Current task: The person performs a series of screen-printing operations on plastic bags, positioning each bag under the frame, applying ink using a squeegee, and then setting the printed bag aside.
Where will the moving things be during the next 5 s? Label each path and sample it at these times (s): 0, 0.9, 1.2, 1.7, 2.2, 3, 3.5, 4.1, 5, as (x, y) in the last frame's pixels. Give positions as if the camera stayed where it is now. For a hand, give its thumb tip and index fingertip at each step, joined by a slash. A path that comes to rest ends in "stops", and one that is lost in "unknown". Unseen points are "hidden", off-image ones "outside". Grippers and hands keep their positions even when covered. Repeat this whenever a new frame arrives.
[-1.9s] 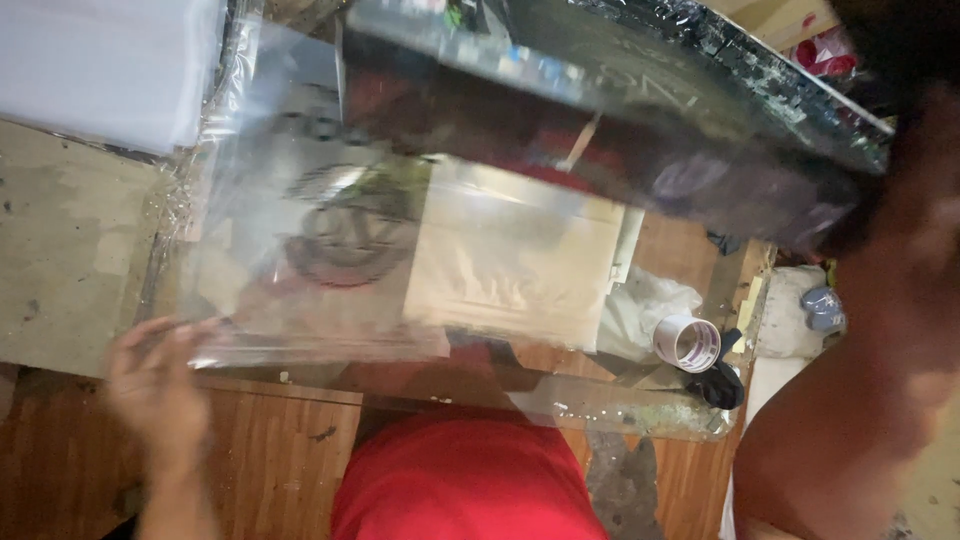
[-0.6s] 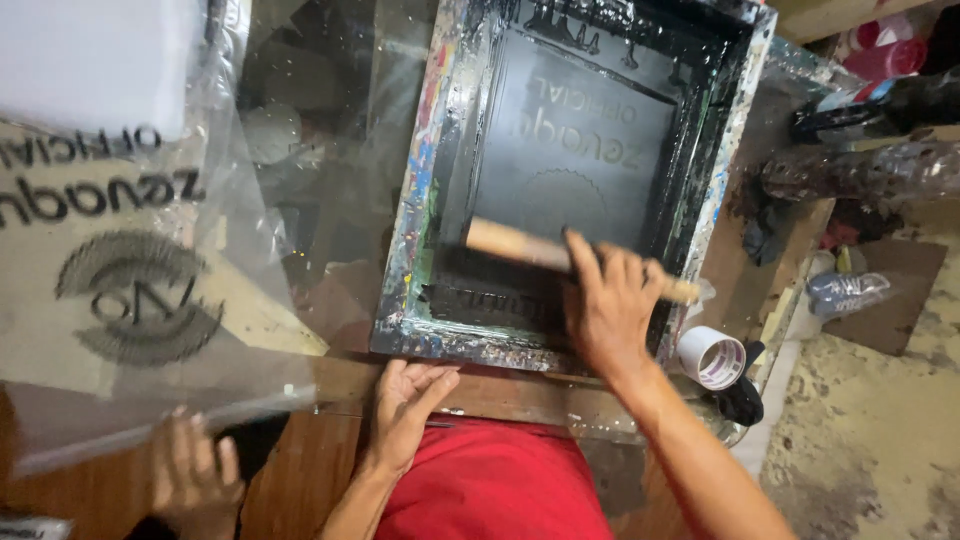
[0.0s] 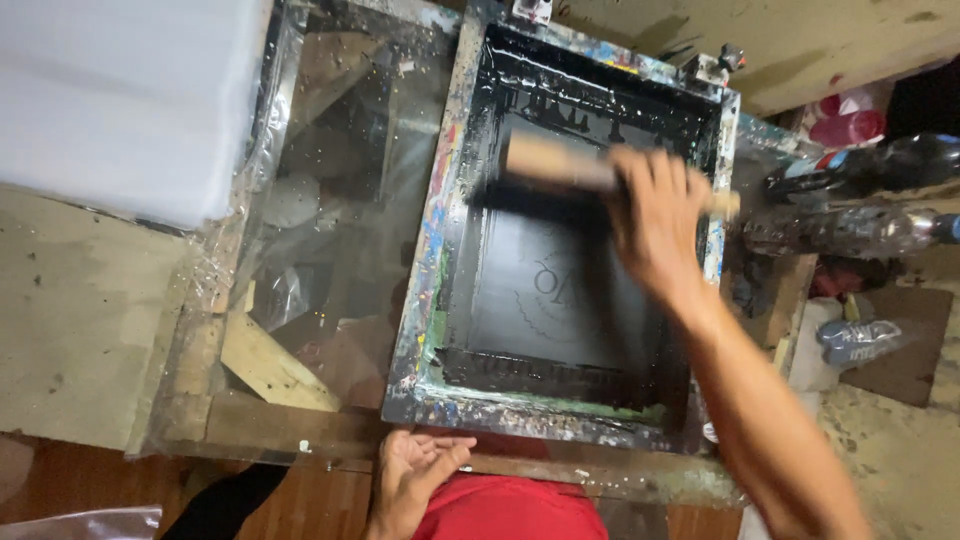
paint-stained screen printing frame: (570, 233) (694, 162) (685, 167) (675, 174) (649, 163) (615, 218) (560, 226) (568, 220) (567, 232)
wooden squeegee: (615, 177) outside outside outside outside (746, 384) (637, 135) (584, 302) (611, 132)
clear plastic bag: hidden (560, 268) (558, 270) (558, 275) (553, 277) (218, 351) hidden hidden hidden
left hand: (465, 445)/(447, 443) (454, 350)/(443, 336) (456, 347)/(454, 342) (461, 345)/(449, 336) (452, 341)/(448, 336) (422, 447)/(381, 405) (468, 422)/(427, 433) (463, 403)/(448, 433) (465, 419)/(439, 447)
right hand: (609, 190)/(611, 155) outside outside outside outside (780, 409)/(811, 383) (628, 161)/(630, 117) (581, 307)/(567, 281) (586, 159)/(595, 104)

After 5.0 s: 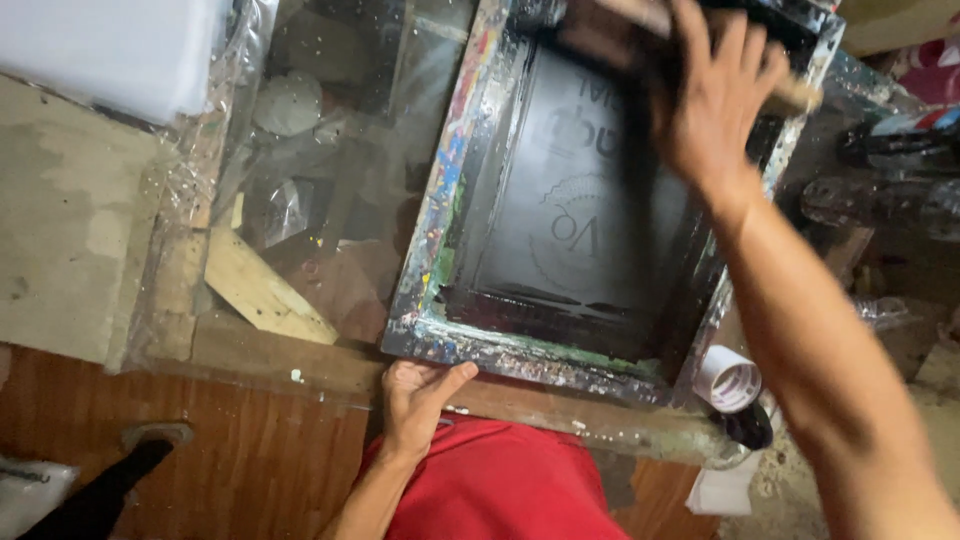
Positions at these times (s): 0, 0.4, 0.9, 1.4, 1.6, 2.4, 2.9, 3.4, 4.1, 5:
paint-stained screen printing frame: (607, 172) (615, 165) (695, 107) (769, 52) (793, 85) (762, 139) (695, 210) (623, 178) (596, 153) (614, 155)
wooden squeegee: (682, 52) (687, 286) hidden hidden hidden outside (793, 378) (631, 342) outside (615, 303)
clear plastic bag: hidden hidden (587, 216) (588, 220) (593, 225) (192, 161) (135, 173) stops
left hand: (473, 363)/(444, 389) (500, 414)/(471, 398) (478, 326)/(438, 278) (466, 305)/(471, 297) (504, 319)/(480, 281) (35, 331)/outside (486, 432)/(461, 388) (483, 392)/(455, 375) (468, 360)/(436, 358) (463, 350)/(442, 332)
right hand: (645, 84)/(671, 11) (709, 309)/(720, 255) unknown

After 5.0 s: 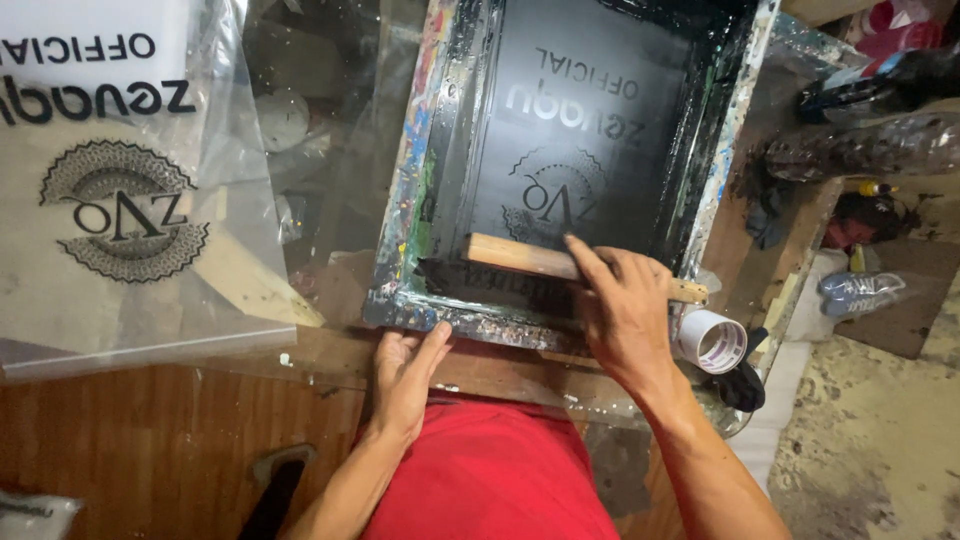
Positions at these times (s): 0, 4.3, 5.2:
paint-stained screen printing frame: (578, 135) hidden (581, 34)
clear plastic bag: hidden (488, 202) (466, 227)
left hand: (447, 331)/(428, 318) (213, 283)/(174, 244) (359, 282)/(364, 275)

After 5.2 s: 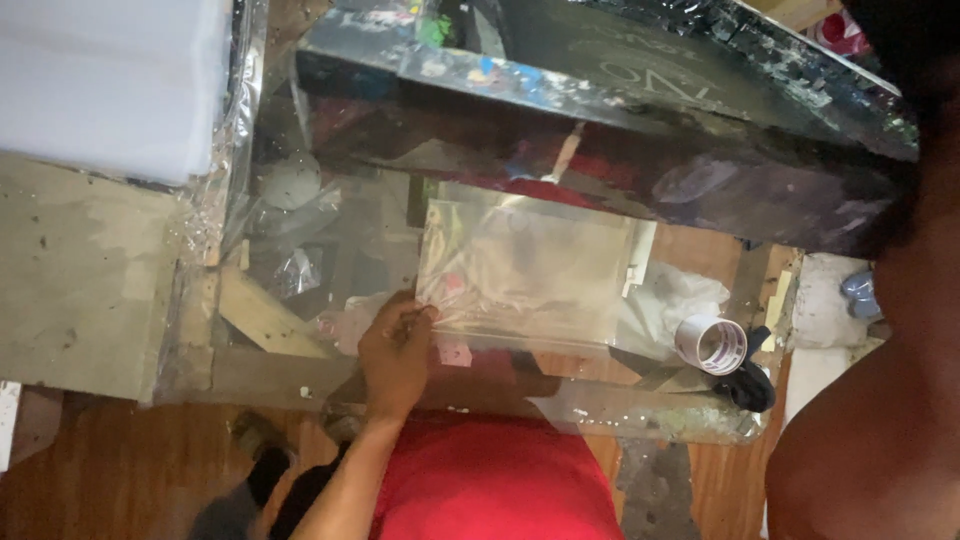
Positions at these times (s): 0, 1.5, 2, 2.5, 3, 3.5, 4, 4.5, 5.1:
paint-stained screen printing frame: (622, 90) (581, 109) (579, 108) (567, 124) (551, 164) (541, 181) (533, 180) (528, 174) (536, 188)
wooden squeegee: hidden outside (951, 140) (915, 160) (637, 288) (569, 316) (570, 101) (564, 108) (551, 311)
clear plastic bag: (525, 255) (530, 288) (526, 289) (528, 301) hidden hidden hidden hidden hidden
left hand: (429, 314)/(432, 308) (454, 286)/(439, 250) (446, 288)/(450, 260) (454, 287)/(444, 266) (469, 440)/(438, 397) (454, 415)/(431, 399) (447, 404)/(423, 403) (444, 392)/(413, 399) (439, 379)/(427, 368)
right hand: (890, 78)/(846, 36) (926, 107)/(897, 100) (922, 111)/(884, 112) (895, 145)/(881, 121) (666, 314)/(662, 272) (579, 326)/(562, 290) (571, 123)/(557, 75) (561, 132)/(543, 87) (550, 328)/(534, 283)

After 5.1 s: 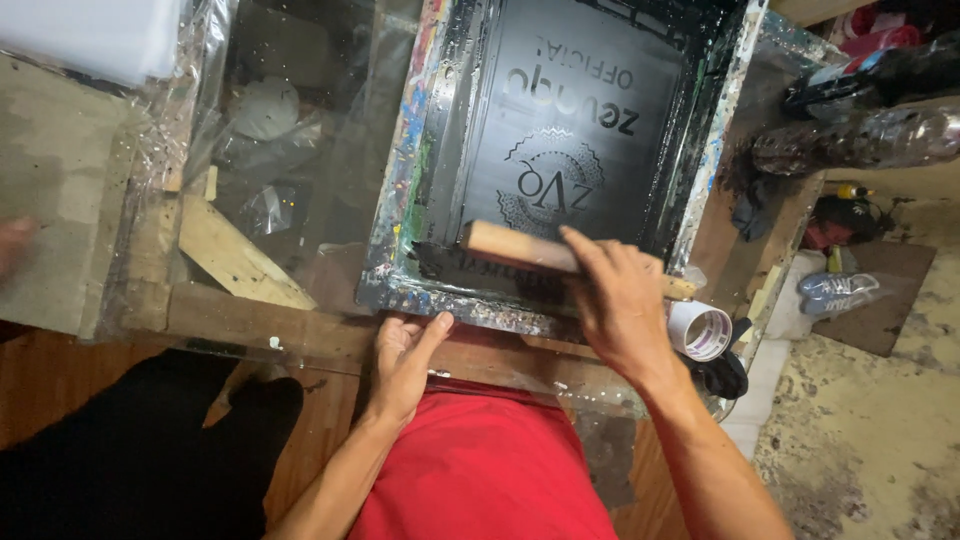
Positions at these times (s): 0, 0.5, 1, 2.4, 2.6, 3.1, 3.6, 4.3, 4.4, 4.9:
paint-stained screen printing frame: (570, 135) (574, 143) (561, 158) (709, 50) (700, 80) (697, 122) (592, 160) (587, 153) (587, 148) (589, 160)
wooden squeegee: (578, 262) (576, 231) (623, 30) hidden hidden outside (696, 288) (639, 100) (618, 170) (599, 291)
clear plastic bag: hidden hidden hidden (555, 203) (537, 206) (277, 179) (233, 324) hidden hidden hidden
left hand: (445, 322)/(431, 310) (450, 331)/(443, 335) (453, 345)/(403, 383) (445, 283)/(437, 264) (392, 292)/(389, 268) (166, 344)/(122, 327) (487, 389)/(453, 371) (482, 365)/(442, 363) (479, 360)/(438, 358) (467, 349)/(457, 331)
right hand: (572, 280)/(565, 232) (560, 250)/(559, 199) (606, 69)/outside (943, 170)/outside (956, 163)/outside outside (705, 298)/(728, 256) (622, 117)/(621, 70) (615, 184)/(604, 144) (591, 309)/(586, 263)

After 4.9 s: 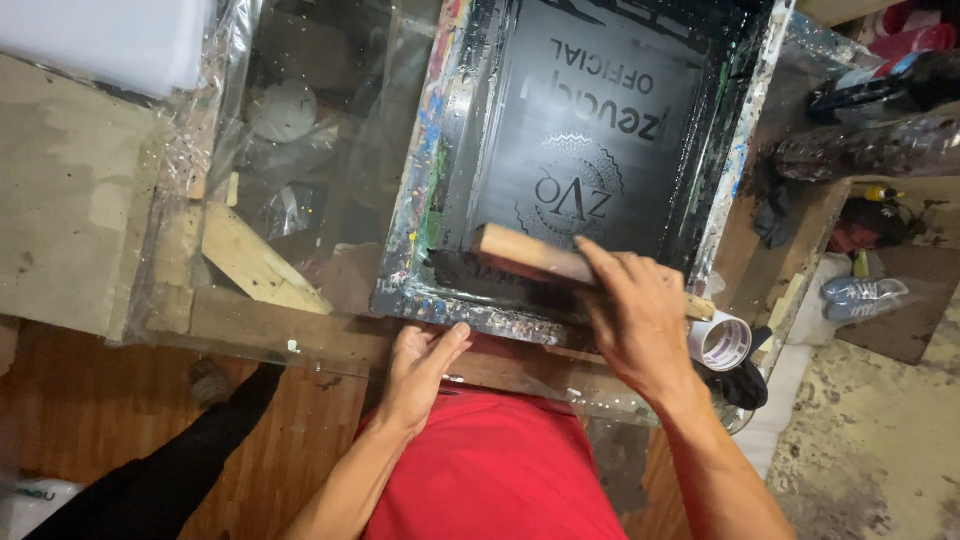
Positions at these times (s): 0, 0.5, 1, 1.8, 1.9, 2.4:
paint-stained screen printing frame: (588, 143) (589, 148) (580, 152) (575, 156) (577, 152) (567, 147)
wooden squeegee: (593, 273) (583, 250) (654, 22) (628, 180) (628, 150) (610, 79)
left hand: (463, 333)/(454, 316) (467, 335)/(456, 333) (465, 338)/(440, 361) (456, 327)/(454, 336) (456, 325)/(451, 332) (456, 322)/(442, 357)
right hand: (584, 292)/(579, 243) (572, 275)/(562, 232) (623, 51)/outside (612, 212)/(635, 149) (613, 185)/(626, 116) (599, 121)/(601, 41)

